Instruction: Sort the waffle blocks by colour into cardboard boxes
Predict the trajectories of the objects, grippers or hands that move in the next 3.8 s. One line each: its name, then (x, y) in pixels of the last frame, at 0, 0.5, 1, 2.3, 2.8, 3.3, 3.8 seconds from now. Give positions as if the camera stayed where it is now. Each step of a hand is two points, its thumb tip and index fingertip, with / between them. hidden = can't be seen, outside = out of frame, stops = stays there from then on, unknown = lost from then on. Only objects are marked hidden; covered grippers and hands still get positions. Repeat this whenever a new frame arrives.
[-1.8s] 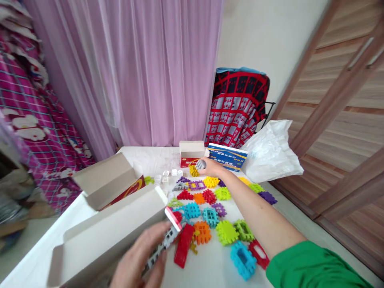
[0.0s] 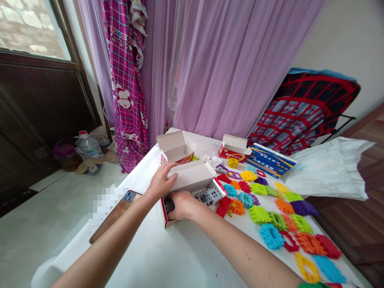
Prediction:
left hand: (175, 173)/(178, 165) (171, 173)/(172, 163) (165, 197)/(154, 188) (172, 202)/(163, 189) stops
right hand: (170, 218)/(168, 206) (199, 188)/(194, 190) unknown

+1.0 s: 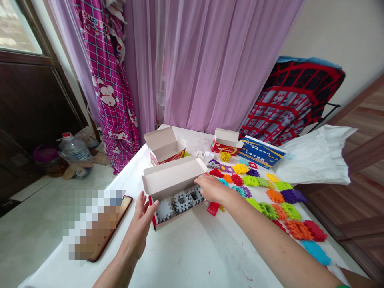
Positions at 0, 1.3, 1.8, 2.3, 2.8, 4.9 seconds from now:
left hand: (153, 198)/(143, 190) (160, 204)/(151, 190) (158, 205)/(152, 191) (159, 206)/(149, 192) (160, 205)/(152, 191) (158, 208)/(149, 194)

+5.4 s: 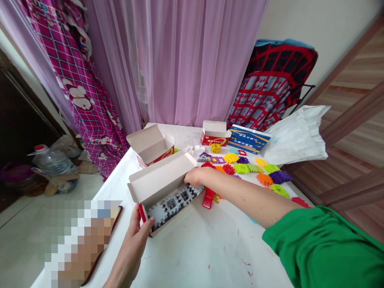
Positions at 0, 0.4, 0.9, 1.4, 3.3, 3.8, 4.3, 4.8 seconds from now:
long red cardboard box with flip lid: (166, 192) (168, 191) (166, 192) (171, 192) hidden hidden (160, 206) (158, 209)
small grey waffle piece: hidden hidden hidden hidden hidden hidden (196, 157) (186, 190)
left hand: (151, 213)/(142, 200) (151, 213)/(142, 198) (152, 214)/(142, 198) (138, 200)/(140, 192) unknown

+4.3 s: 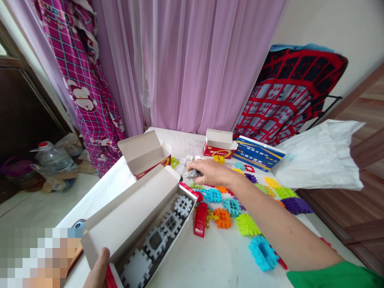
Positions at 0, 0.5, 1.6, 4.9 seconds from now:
small grey waffle piece: (191, 174) (175, 215) (174, 211) hidden
left hand: (102, 240)/(115, 238) (110, 237)/(121, 232) (107, 239)/(125, 231) unknown
right hand: (195, 180)/(189, 173) (183, 218)/(174, 212) (179, 217)/(169, 210) (215, 259)/(204, 249)

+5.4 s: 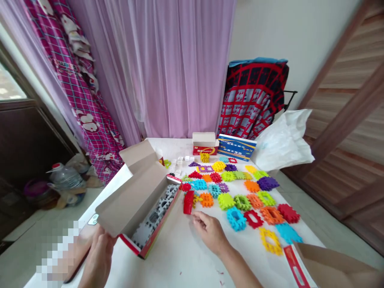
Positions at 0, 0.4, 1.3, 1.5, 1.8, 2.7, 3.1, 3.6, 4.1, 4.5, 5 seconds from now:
left hand: (107, 225)/(114, 212) (112, 231)/(125, 218) (125, 225)/(122, 212) (125, 224)/(123, 212) unknown
right hand: (195, 221)/(190, 215) (180, 171)/(182, 165) (171, 194)/(170, 198) (166, 197)/(174, 202) (163, 203)/(175, 206) (161, 211)/(173, 210) (173, 199)/(181, 201) (176, 202)/(183, 206) (175, 202)/(178, 206) (161, 223)/(175, 224) (161, 224)/(173, 221)

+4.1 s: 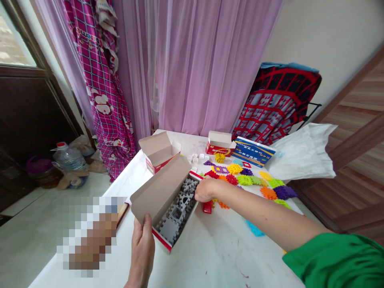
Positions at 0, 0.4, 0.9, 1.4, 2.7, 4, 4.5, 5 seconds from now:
left hand: (146, 211)/(142, 203) (146, 212)/(142, 202) (145, 212)/(142, 203) (146, 211)/(142, 201) (146, 211)/(142, 201) (152, 212)/(147, 200) (155, 213)/(152, 201) (157, 213)/(156, 205)
right hand: (197, 198)/(199, 202) (186, 218)/(199, 220) (185, 219)/(194, 216) (180, 225)/(189, 223) (174, 235)/(185, 227) (194, 207)/(198, 214) (189, 212)/(198, 213) (203, 220)/(202, 226)

